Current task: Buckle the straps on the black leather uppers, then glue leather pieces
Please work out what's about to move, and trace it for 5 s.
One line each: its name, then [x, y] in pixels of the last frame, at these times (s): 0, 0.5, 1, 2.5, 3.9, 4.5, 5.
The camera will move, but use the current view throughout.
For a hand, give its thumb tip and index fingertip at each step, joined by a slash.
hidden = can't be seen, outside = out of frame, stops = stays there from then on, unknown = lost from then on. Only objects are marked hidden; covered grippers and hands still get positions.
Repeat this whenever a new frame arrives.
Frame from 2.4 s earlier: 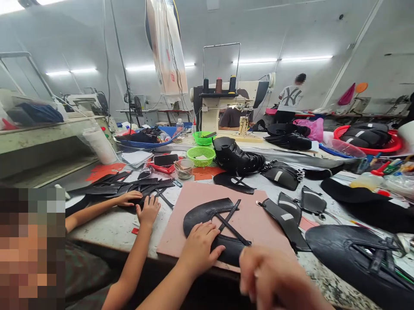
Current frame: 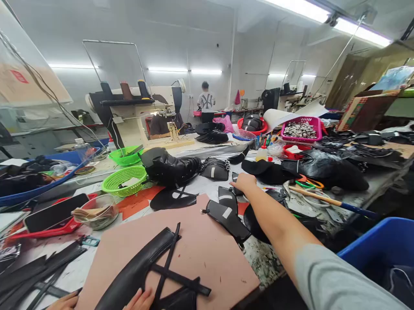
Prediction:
black leather heel piece with buckles: [237, 183] [262, 184] [236, 302] [245, 244] [231, 241] [219, 238] [220, 243]
right hand: [231, 180]/[236, 178] [251, 199]/[250, 191] [231, 287]/[226, 307] [208, 291]/[211, 267] [207, 294]/[206, 260] [207, 293]/[206, 270] [209, 303]/[209, 288]

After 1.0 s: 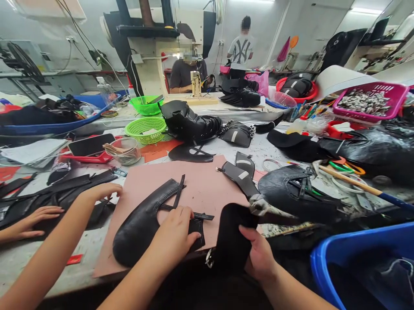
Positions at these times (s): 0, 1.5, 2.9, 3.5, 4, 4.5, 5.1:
black leather vamp with crossed straps: [139, 228] [155, 221] stops
black leather heel piece with buckles: [233, 234] [234, 201] [232, 197] [224, 193] [225, 197] [212, 280] [253, 291]
left hand: [194, 231]/[193, 220] [209, 230]/[221, 219] [214, 208]/[209, 210] [214, 209]/[210, 210] [214, 211]/[210, 215] [208, 249]/[210, 254] outside/[230, 290]
right hand: [237, 222]/[229, 234] [215, 220]/[218, 207] [213, 223]/[214, 202] [213, 222]/[213, 207] [214, 228]/[214, 220] [230, 256]/[229, 249] [207, 225]/[202, 223]

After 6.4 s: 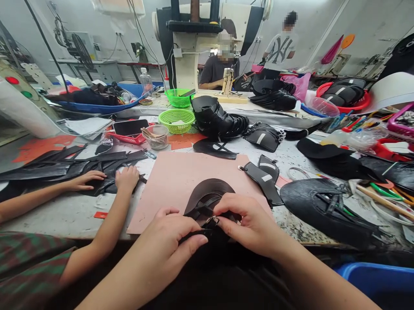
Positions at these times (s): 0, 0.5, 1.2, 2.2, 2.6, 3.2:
black leather vamp with crossed straps: [208, 193] [209, 191] [210, 188] [217, 186] [216, 185] [219, 192]
black leather heel piece with buckles: [213, 250] [214, 250] [212, 247] [221, 252] [226, 255] [230, 251]
left hand: [203, 235]/[199, 248] [203, 233]/[200, 243] [207, 230]/[217, 228] [213, 235]/[214, 236] [224, 230]/[221, 223] [223, 230]/[221, 223]
right hand: [218, 218]/[214, 222] [219, 220]/[214, 224] [217, 220]/[212, 226] [228, 232]/[235, 238] [233, 230]/[231, 230] [236, 220]/[254, 212]

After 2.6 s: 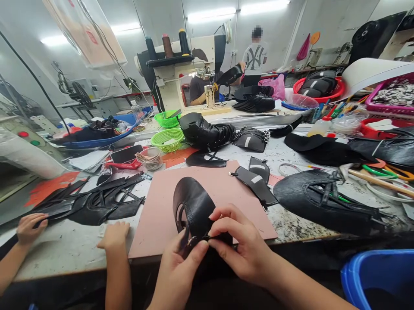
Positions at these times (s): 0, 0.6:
right hand: [216, 240]/[212, 240] [219, 230]/[233, 220]

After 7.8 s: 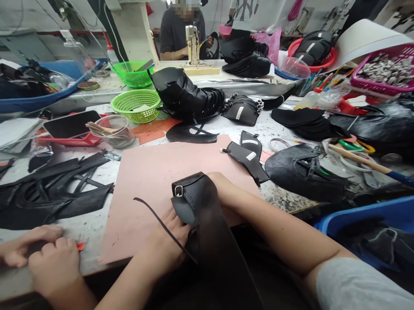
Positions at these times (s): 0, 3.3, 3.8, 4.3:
black leather vamp with crossed straps: hidden [221, 180] [217, 185] [207, 189]
black leather heel piece with buckles: hidden [201, 230] [195, 236] [195, 236]

